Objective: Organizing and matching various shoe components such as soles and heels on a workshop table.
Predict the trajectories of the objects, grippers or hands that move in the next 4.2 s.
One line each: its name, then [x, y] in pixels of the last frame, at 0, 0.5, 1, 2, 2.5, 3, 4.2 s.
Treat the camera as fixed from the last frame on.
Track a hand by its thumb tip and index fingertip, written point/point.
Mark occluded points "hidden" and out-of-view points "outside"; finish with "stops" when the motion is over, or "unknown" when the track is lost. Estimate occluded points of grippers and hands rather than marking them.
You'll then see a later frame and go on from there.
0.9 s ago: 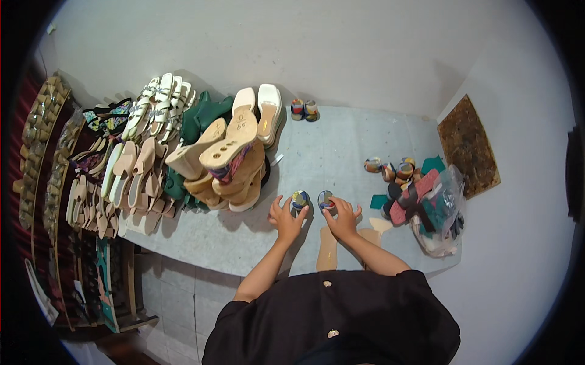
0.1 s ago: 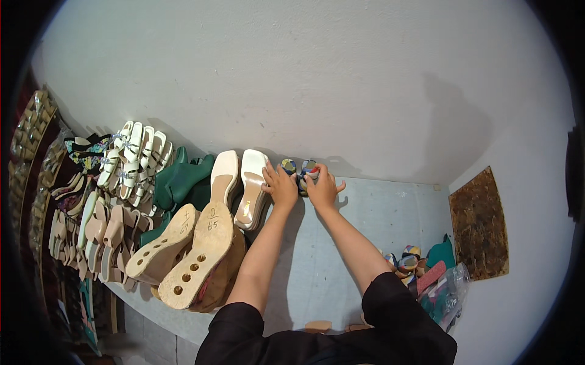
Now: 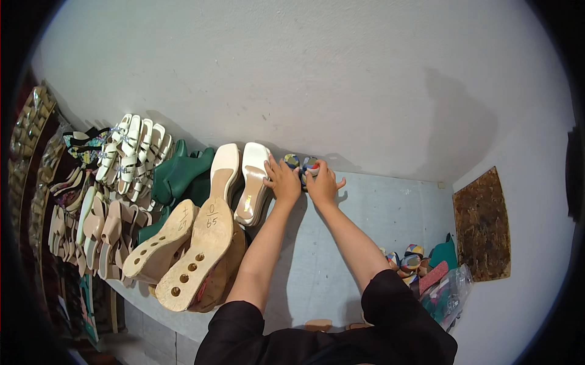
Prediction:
small multicolored patchwork sandal: [377, 254] [377, 254] [377, 254] [377, 254] [355, 269] [352, 302] [335, 309]
small orange patterned sandal with black sole: [393, 260] [393, 260] [393, 260] [393, 260] [393, 260] [393, 260] [371, 283]
left hand: [297, 171]/[281, 161] [298, 170]/[276, 159] [326, 235]/[319, 214] [331, 289]/[329, 275] [336, 292]/[329, 278] [344, 306]/[345, 291] [335, 302]/[327, 289]
right hand: [308, 175]/[317, 164] [312, 183]/[327, 167] [334, 247]/[344, 232] [380, 259]/[383, 245] [350, 279]/[361, 262] [353, 313]/[367, 298] [372, 295]/[372, 288]

